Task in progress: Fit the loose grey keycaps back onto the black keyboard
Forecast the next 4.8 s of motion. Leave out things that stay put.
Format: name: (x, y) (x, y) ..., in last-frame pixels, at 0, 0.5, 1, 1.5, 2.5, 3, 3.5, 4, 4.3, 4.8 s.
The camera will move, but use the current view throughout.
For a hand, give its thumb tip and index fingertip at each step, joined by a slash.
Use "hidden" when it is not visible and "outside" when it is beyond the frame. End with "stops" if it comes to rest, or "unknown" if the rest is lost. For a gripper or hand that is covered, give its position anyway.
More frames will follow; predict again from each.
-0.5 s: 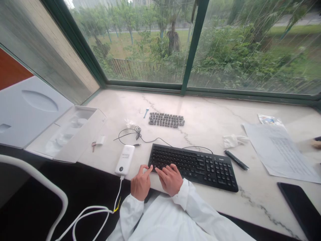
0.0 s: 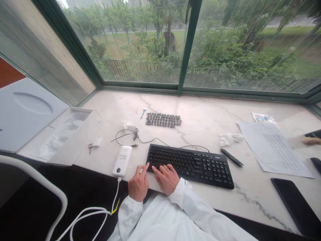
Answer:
wide dark grey keycap: (149, 123) (149, 123) (149, 123) (147, 123) (151, 161) stops
left hand: (143, 174)/(149, 163) (144, 171)/(150, 163) (146, 131)/(144, 128) (149, 125)/(146, 122) (149, 163)/(150, 161) stops
right hand: (157, 177)/(153, 167) (159, 175)/(154, 167) (161, 176)/(157, 171) (168, 172)/(164, 169) (162, 171)/(159, 168) (159, 171)/(155, 162) stops

